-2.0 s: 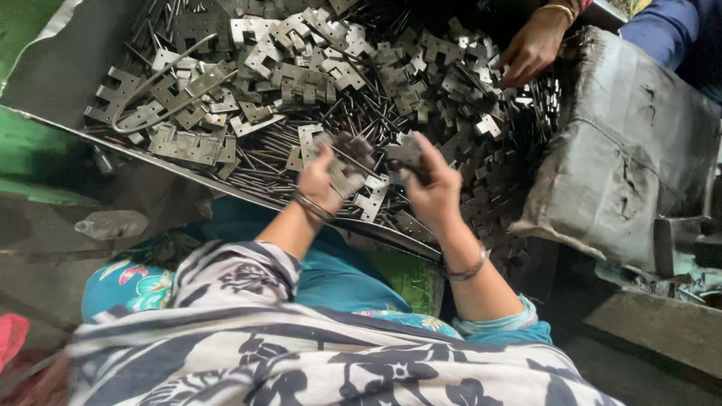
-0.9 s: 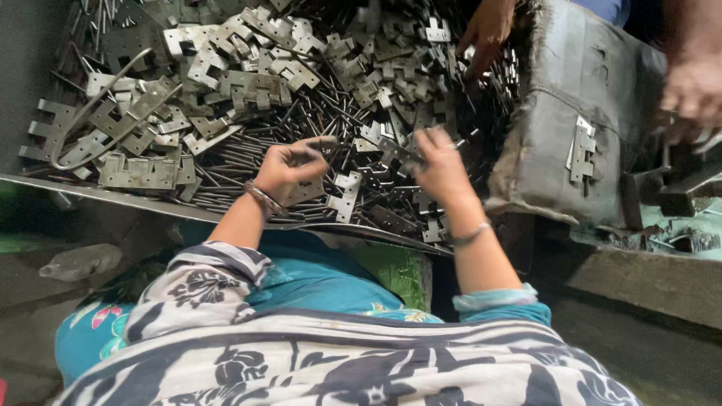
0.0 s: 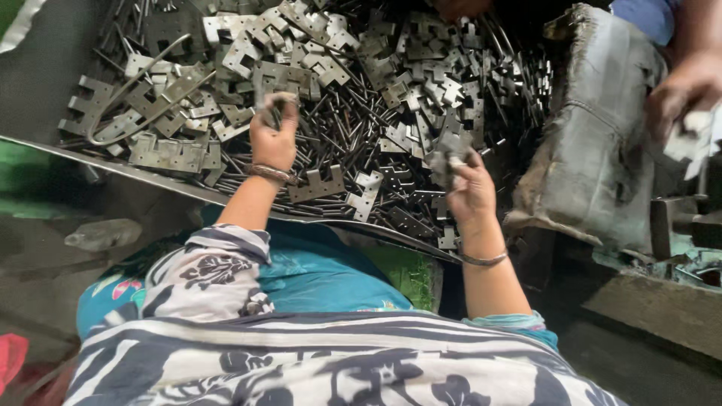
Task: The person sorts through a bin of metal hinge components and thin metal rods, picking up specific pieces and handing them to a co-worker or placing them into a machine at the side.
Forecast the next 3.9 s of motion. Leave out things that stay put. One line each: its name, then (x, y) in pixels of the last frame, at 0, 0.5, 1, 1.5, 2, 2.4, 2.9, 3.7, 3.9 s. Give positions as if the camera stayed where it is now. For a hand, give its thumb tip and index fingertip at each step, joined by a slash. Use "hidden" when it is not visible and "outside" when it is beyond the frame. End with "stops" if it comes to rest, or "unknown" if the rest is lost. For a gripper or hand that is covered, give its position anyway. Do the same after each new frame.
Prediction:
notched steel hinge leaf: (272, 101) (361, 173) (475, 172) (601, 170) (601, 170) (601, 170) hidden hidden hidden
notched steel hinge leaf: (449, 160) (377, 172) (489, 172) (606, 173) (606, 173) (606, 173) hidden hidden hidden
notched steel hinge leaf: (317, 184) (317, 184) (284, 149) (251, 116) (334, 106) (307, 194) (409, 168) (598, 157) (598, 157)
notched steel hinge leaf: hidden hidden hidden (436, 133) (449, 150) (363, 172) (416, 171) (605, 159) (605, 159)
notched steel hinge leaf: hidden hidden hidden hidden hidden hidden hidden (288, 140) (284, 123)
left hand: (304, 109)/(297, 104) (356, 177)/(363, 168) (321, 199)/(322, 173) (256, 89)/(267, 85) (330, 113)/(333, 105) (306, 172)/(323, 168) (256, 144)/(240, 124) (278, 132)/(289, 130) (304, 120)/(297, 118)
right hand: (458, 163)/(465, 143) (385, 197)/(381, 166) (591, 159)/(611, 135) (435, 146)/(437, 105) (470, 151)/(475, 142) (373, 192)/(376, 170) (425, 179)/(418, 160) (416, 181)/(419, 157) (406, 188)/(397, 175)

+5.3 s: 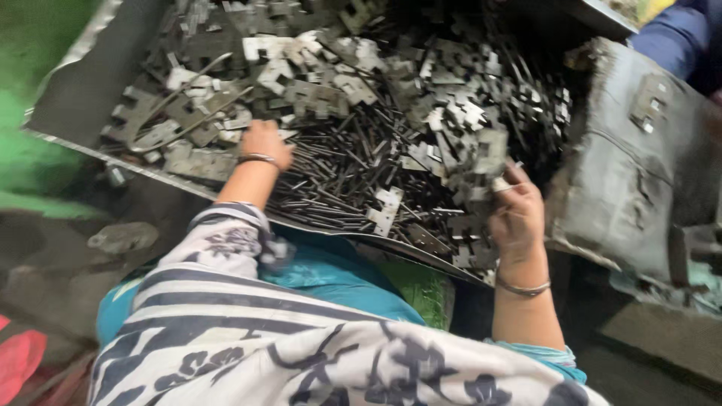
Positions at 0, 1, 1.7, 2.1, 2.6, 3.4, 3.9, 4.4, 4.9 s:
notched steel hinge leaf: (485, 161) (623, 175) hidden hidden hidden hidden hidden hidden hidden
notched steel hinge leaf: (479, 171) (633, 185) hidden hidden hidden hidden hidden hidden hidden
notched steel hinge leaf: hidden (270, 125) (301, 128) (347, 185) (617, 165) (626, 182) (626, 182) hidden hidden
notched steel hinge leaf: hidden (412, 154) (443, 156) (357, 193) (621, 169) (633, 186) (633, 186) hidden hidden
notched steel hinge leaf: hidden hidden hidden hidden hidden hidden hidden (346, 158) (355, 177)
notched steel hinge leaf: hidden hidden hidden hidden hidden hidden hidden (416, 147) (361, 183)
left hand: (293, 148)/(270, 128) (280, 139)/(282, 104) (315, 104)/(316, 105) (354, 160)/(374, 182) (257, 177)/(224, 121) (360, 183)/(355, 144) (342, 179)/(314, 128) (362, 166)/(360, 158) (331, 157)/(368, 154)
right hand: (494, 183)/(493, 156) (413, 166)/(410, 139) (456, 156)/(460, 134) (364, 219)/(344, 185) (611, 186)/(642, 158) (439, 164)/(427, 139) (511, 141)/(521, 125) (431, 150)/(417, 131) (371, 200)/(370, 171)

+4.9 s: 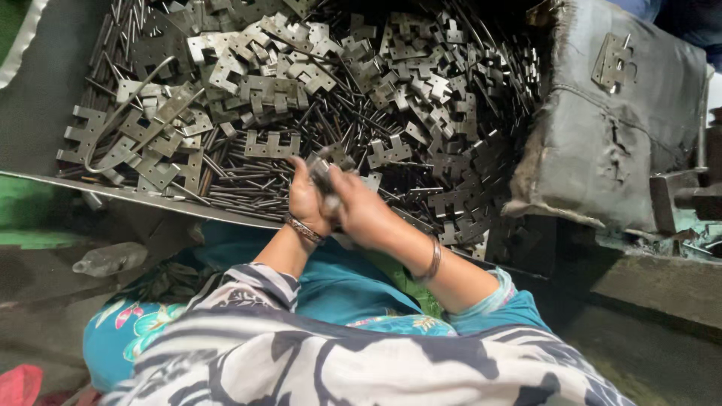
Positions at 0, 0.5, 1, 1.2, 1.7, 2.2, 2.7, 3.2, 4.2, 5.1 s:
notched steel hinge leaf: (319, 175) (574, 121) (587, 142) (587, 142) (587, 142) hidden hidden hidden hidden hidden
notched steel hinge leaf: (327, 180) (577, 126) (597, 143) (597, 143) (597, 143) hidden hidden hidden hidden hidden
notched steel hinge leaf: hidden hidden (306, 155) (249, 128) (262, 144) (274, 159) (495, 122) (595, 148) (595, 148) hidden
notched steel hinge leaf: (389, 152) (389, 152) (389, 152) (400, 152) (434, 152) (394, 141) (497, 134) (603, 152) (603, 152) hidden
notched steel hinge leaf: hidden hidden hidden hidden hidden hidden hidden (343, 172) (278, 163) (264, 159)
notched steel hinge leaf: hidden hidden hidden hidden hidden hidden hidden hidden (462, 152) (407, 160)
left hand: (292, 157)/(331, 149) (337, 206)/(308, 166) (313, 179)/(302, 162) (267, 130)/(269, 115) (287, 118)/(285, 111) (269, 134)/(279, 126) (353, 180)/(327, 153) (347, 193)/(334, 163) (276, 178)/(276, 169) (255, 142)/(274, 139)
right hand: (338, 198)/(334, 167) (559, 145)/(576, 113) (416, 162)/(405, 127) (388, 172)/(372, 140) (443, 153)/(440, 140) (389, 156)/(389, 122) (493, 158)/(493, 137) (446, 178)/(453, 138) (468, 146)/(459, 137) (414, 167)/(415, 145)

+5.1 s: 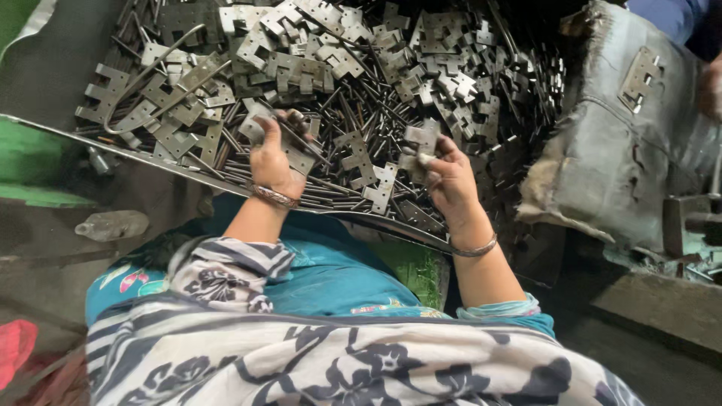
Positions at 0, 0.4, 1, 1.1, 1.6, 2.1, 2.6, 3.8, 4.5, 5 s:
notched steel hinge leaf: (280, 138) (349, 146) (613, 145) (612, 164) (612, 164) (612, 164) hidden hidden hidden hidden
notched steel hinge leaf: (420, 151) (361, 157) (618, 149) (618, 167) (618, 167) (618, 167) hidden hidden hidden hidden
notched steel hinge leaf: (355, 159) (357, 157) (358, 155) (344, 142) (312, 143) (298, 147) (298, 154) (351, 154) hidden hidden
notched steel hinge leaf: hidden hidden hidden hidden (457, 128) (458, 159) (416, 149) (359, 159) hidden hidden
notched steel hinge leaf: (281, 125) (281, 125) (281, 125) (281, 125) (281, 125) (281, 125) (281, 125) (281, 125) (296, 127) (262, 132)
left hand: (274, 119)/(292, 118) (355, 142)/(375, 141) (358, 151)/(362, 144) (346, 141)/(350, 134) (332, 143)/(320, 143) (316, 144)/(308, 134) (304, 133)/(309, 129) (323, 128)/(359, 145) (299, 134)/(260, 122) (258, 118)/(261, 113)
right hand: (428, 159)/(429, 136) (392, 185)/(385, 147) (608, 154)/(626, 133) (549, 138)/(564, 121) (450, 129)/(457, 124) (464, 170)/(472, 143) (416, 165)/(421, 141) (371, 177)/(361, 141) (587, 162)/(603, 138) (379, 200)/(385, 167)

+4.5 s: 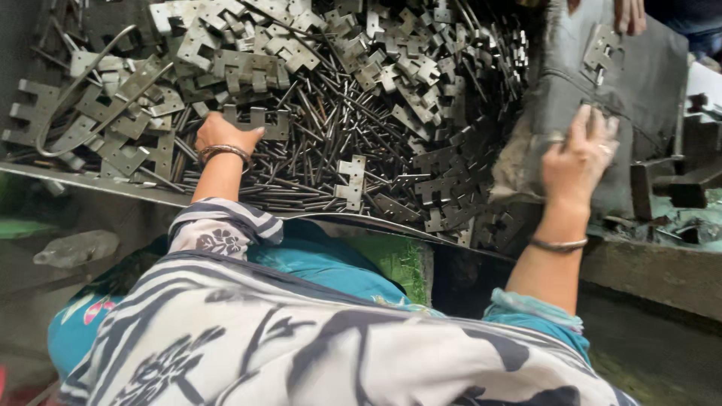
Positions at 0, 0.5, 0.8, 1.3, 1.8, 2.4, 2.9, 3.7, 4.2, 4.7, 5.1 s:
notched steel hinge leaf: (259, 123) (218, 132) (290, 124) (280, 142) (391, 135) (493, 134) (571, 133) hidden hidden hidden hidden
shiny steel hinge leaf: (351, 183) (347, 179) (388, 173) (401, 130) (396, 142) (501, 139) (582, 136) hidden hidden hidden hidden
notched steel hinge leaf: hidden hidden hidden hidden hidden (272, 64) (284, 144) (108, 109) (264, 147) (204, 142) (287, 175)
notched steel hinge leaf: hidden hidden hidden hidden hidden hidden hidden (342, 188) (391, 172) (453, 122) (300, 180)
left hand: (262, 130)/(219, 121) (208, 118)/(212, 112) (305, 129)/(286, 127) (276, 121)/(291, 123) (295, 90)/(297, 103) (273, 90)/(248, 63) (302, 157)/(296, 140) (132, 57)/(146, 44) (272, 139)/(276, 136) (247, 122)/(252, 104) (303, 144)/(331, 140)
right hand: (555, 138)/(568, 113) (351, 192)/(354, 159) (393, 177)/(393, 160) (399, 139)/(409, 106) (404, 143)/(396, 113) (539, 115)/(556, 90) (398, 85)/(403, 73) (375, 182)/(365, 161) (407, 180)/(414, 156) (481, 121)/(484, 69) (337, 188)/(325, 151)

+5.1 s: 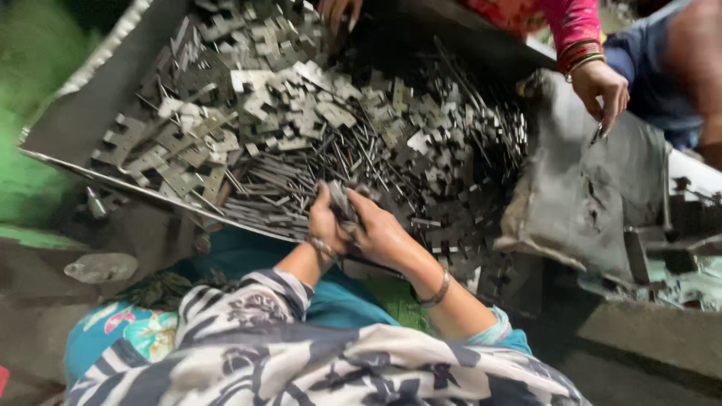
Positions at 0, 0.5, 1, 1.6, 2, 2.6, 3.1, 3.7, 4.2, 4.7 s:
notched steel hinge leaf: (337, 203) (610, 162) (566, 192) (566, 192) (566, 192) hidden hidden hidden hidden hidden
notched steel hinge leaf: (345, 209) (614, 165) (572, 194) (572, 194) (572, 194) hidden hidden hidden hidden hidden
notched steel hinge leaf: (356, 197) (356, 197) (296, 165) (378, 196) (352, 192) (607, 169) (587, 191) hidden hidden hidden
notched steel hinge leaf: hidden (398, 196) (393, 195) (470, 202) (361, 196) (612, 172) (595, 194) hidden hidden hidden
notched steel hinge leaf: hidden hidden hidden hidden hidden hidden hidden (312, 158) (296, 172) (323, 198)
notched steel hinge leaf: hidden hidden hidden hidden hidden hidden hidden hidden (411, 161) (402, 191)
left hand: (332, 183)/(358, 182) (361, 207)/(341, 176) (325, 182)/(316, 158) (370, 198)/(375, 190) (348, 173)/(366, 168) (189, 150)/(180, 146) (199, 149)/(182, 136) (306, 177)/(293, 143) (271, 141)/(287, 133) (340, 185)/(343, 177)
right hand: (361, 224)/(354, 190) (587, 183)/(612, 157) (404, 207)/(413, 184) (483, 196)/(490, 185) (380, 200)/(377, 160) (592, 184)/(615, 161) (439, 162)/(444, 138) (415, 176)/(408, 159) (403, 173)/(403, 160) (400, 195)/(394, 182)

